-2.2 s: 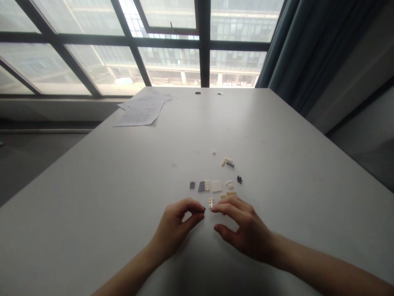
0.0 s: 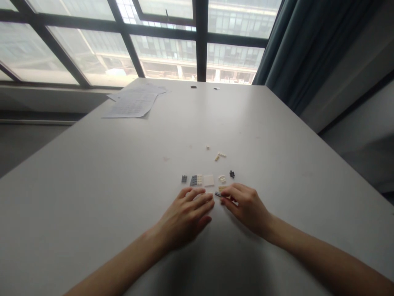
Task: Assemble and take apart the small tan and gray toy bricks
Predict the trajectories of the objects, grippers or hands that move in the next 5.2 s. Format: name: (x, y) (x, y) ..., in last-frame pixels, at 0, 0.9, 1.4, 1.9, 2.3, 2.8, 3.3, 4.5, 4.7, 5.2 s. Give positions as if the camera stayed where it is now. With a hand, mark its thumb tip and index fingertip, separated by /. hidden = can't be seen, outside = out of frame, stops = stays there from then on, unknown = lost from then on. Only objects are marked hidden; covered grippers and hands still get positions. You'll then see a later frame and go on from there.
long narrow gray brick: (219, 195) (216, 197) (220, 196) (219, 197) (214, 197) (214, 198) (214, 198) (212, 199) (211, 188) (188, 182)
medium tan rectangular plate: (214, 195) (214, 195) (214, 195) (214, 195) (214, 195) (214, 195) (214, 195) (206, 199) (204, 189) (181, 182)
small gray square brick: (184, 178) (184, 178) (184, 178) (184, 178) (184, 178) (184, 178) (184, 178) (161, 187) (159, 189) (157, 189)
left hand: (211, 215)/(216, 206) (209, 214)/(216, 204) (209, 215)/(215, 206) (209, 215)/(216, 206) (209, 215)/(216, 204) (209, 215)/(217, 203) (178, 184)/(179, 173) (166, 191)/(167, 185) (163, 192)/(165, 186) (163, 193)/(165, 187)
right hand: (223, 199)/(221, 199) (217, 201)/(212, 195) (224, 199)/(218, 193) (224, 200)/(217, 196) (218, 203)/(216, 203) (217, 204)/(214, 199) (213, 207)/(212, 189) (208, 208)/(207, 196) (204, 197)/(204, 185) (181, 190)/(182, 181)

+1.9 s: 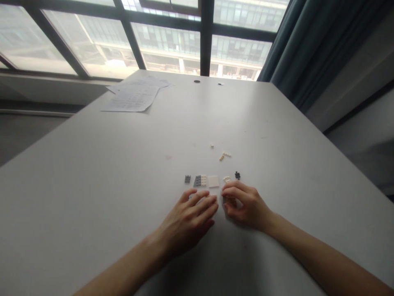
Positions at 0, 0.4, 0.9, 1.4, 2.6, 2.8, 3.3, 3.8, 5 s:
long narrow gray brick: (224, 199) (219, 198) (219, 199) (219, 200) (216, 201) (215, 190) (190, 181) stops
medium tan rectangular plate: (217, 200) (217, 200) (217, 200) (217, 200) (210, 202) (208, 191) (183, 182) stops
small gray square brick: (187, 178) (187, 178) (187, 178) (187, 178) (163, 187) stops
left hand: (214, 218)/(220, 208) (214, 218)/(221, 207) (214, 218)/(222, 206) (181, 184)/(182, 172) (168, 190)/(170, 184) (165, 192)/(167, 185) stops
right hand: (229, 203)/(222, 199) (223, 205)/(221, 205) (222, 206)/(219, 201) (218, 209)/(216, 190) (212, 209)/(211, 197) (209, 198)/(209, 186) (183, 190)/(185, 180) (184, 192)/(186, 178) (207, 203)/(206, 199)

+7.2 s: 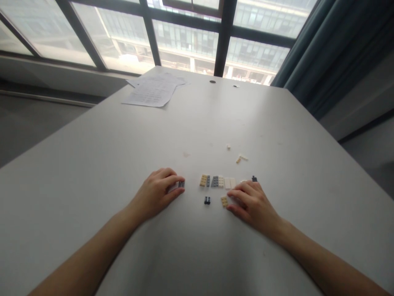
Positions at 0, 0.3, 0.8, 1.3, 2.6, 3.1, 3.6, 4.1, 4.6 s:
right hand: (228, 205)/(228, 196) (229, 203)/(229, 197) (230, 203)/(229, 197) (229, 204)/(228, 196) (230, 204)/(227, 199) (229, 204)/(227, 200) (230, 205)/(228, 200) (242, 193)/(238, 187) (246, 191)/(243, 185)

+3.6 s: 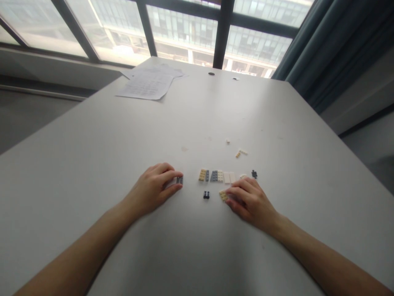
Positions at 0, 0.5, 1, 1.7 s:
small gray square brick: (180, 180) (180, 180) (185, 179) (195, 169)
left hand: (180, 184)/(183, 177) (180, 184)/(182, 176) (186, 181)/(188, 176) (198, 171)/(201, 161)
right hand: (229, 200)/(227, 194) (241, 188)/(237, 182) (245, 186)/(242, 179) (254, 165)/(252, 155)

